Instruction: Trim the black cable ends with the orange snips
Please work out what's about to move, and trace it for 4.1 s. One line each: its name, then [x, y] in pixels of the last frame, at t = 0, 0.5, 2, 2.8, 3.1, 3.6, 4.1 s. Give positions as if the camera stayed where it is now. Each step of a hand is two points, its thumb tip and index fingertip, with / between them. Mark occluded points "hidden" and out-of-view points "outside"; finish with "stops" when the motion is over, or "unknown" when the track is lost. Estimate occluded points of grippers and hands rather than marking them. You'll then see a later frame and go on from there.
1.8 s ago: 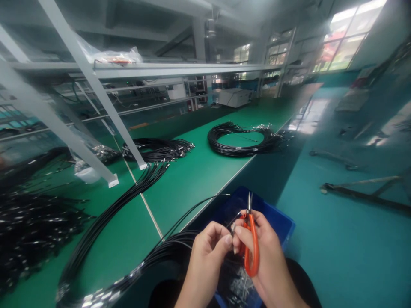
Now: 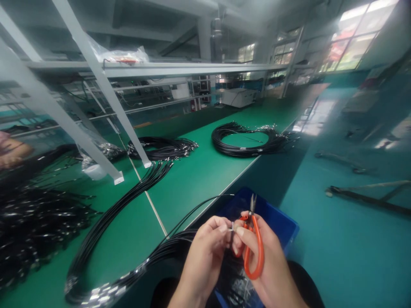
orange-handled snips: [252, 237] [254, 235] [243, 236] [245, 256] [245, 256] [248, 253] [250, 254]
single black cable: [231, 229] [231, 227] [229, 227] [222, 220] [227, 223] [228, 222] [230, 222]
left hand: [227, 224]/[229, 232] [222, 227]/[232, 229] [236, 234]/[233, 241] [227, 224]/[227, 226] [229, 227]/[230, 228] [229, 226]/[231, 227] [229, 226]/[234, 227]
right hand: [238, 223]/[243, 216] [239, 221]/[245, 213] [236, 231]/[239, 217] [227, 259]/[230, 254] [227, 256]/[229, 248] [232, 247]/[234, 247] [235, 250]/[236, 251]

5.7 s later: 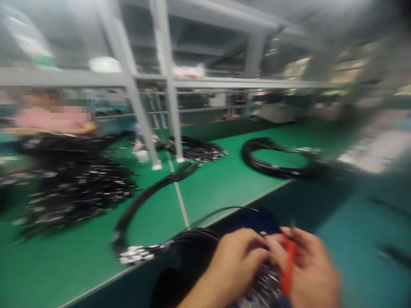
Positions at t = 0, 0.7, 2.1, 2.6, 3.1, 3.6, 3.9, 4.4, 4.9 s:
orange-handled snips: hidden [290, 258] [362, 270] [327, 262] [303, 259] [298, 260] [287, 262] [293, 259] [292, 258]
single black cable: [228, 208] [228, 208] [242, 206] [259, 227] [263, 249] [261, 252] [260, 247] [256, 242] [257, 242]
left hand: [268, 254]/[278, 251] [266, 246]/[271, 254] [254, 212]/[257, 215] [269, 222]/[271, 226] [276, 251]/[274, 260] [275, 251]/[271, 260] [272, 245]/[267, 249] [265, 237]/[262, 243] [266, 236]/[266, 244]

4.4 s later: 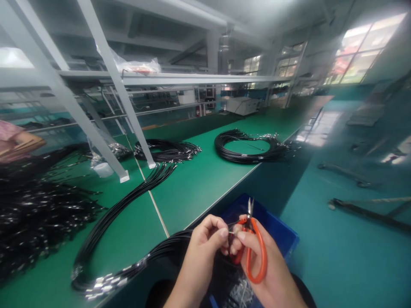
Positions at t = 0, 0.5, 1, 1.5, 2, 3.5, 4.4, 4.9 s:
orange-handled snips: [253, 240] [253, 238] [252, 236] [255, 232] [249, 237] [242, 255] [251, 253] [248, 254]
single black cable: [230, 232] [231, 231] [221, 226] [230, 231] [229, 229] [226, 223] [225, 220] [229, 224]
left hand: [229, 228]/[228, 234] [230, 226]/[230, 234] [218, 225]/[221, 225] [231, 235]/[230, 240] [229, 231]/[227, 238] [227, 226]/[227, 227] [225, 223]/[228, 221] [227, 226]/[232, 228]
right hand: [239, 229]/[242, 221] [238, 229]/[240, 219] [239, 223]/[242, 217] [239, 219]/[245, 210] [236, 223]/[245, 215] [226, 251]/[228, 246] [235, 249]/[236, 252] [232, 246]/[233, 249]

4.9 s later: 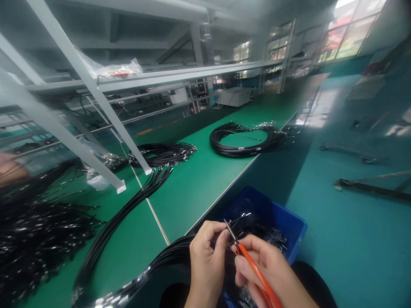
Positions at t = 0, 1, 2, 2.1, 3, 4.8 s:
orange-handled snips: [249, 260] [249, 246] [254, 246] [254, 246] [247, 261] hidden
single black cable: [227, 228] [233, 239] [234, 235] [235, 235] [219, 229] [216, 233]
left hand: [225, 231]/[231, 232] [234, 243]/[238, 251] [233, 239]/[236, 249] [233, 240]/[236, 250] [220, 233]/[221, 240] [218, 237]/[217, 243]
right hand: [231, 254]/[234, 255] [231, 237]/[243, 222] [235, 231]/[247, 219] [235, 232]/[246, 219] [233, 251]/[236, 233] unknown

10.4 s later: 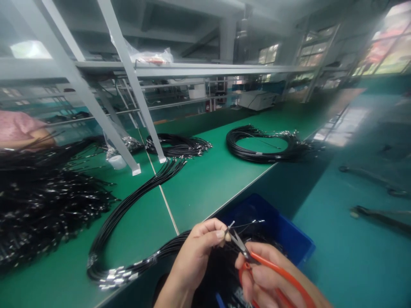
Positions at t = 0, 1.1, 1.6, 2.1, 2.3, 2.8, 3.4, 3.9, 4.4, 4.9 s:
orange-handled snips: hidden [278, 256] [318, 257] [296, 277] [296, 276] [296, 278] [294, 271] [285, 269] [316, 257] [358, 268]
single black cable: [227, 233] [232, 231] [258, 234] [256, 234] [256, 234] [254, 232] [255, 233] [254, 234] [243, 234] hidden
left hand: [227, 233]/[229, 240] [231, 235]/[232, 241] [250, 239]/[258, 239] [252, 237]/[256, 243] [252, 237]/[255, 242] [251, 234]/[254, 239] [250, 236]/[254, 243] [250, 235]/[254, 242] [242, 241]/[246, 232] [180, 237]/[189, 223]

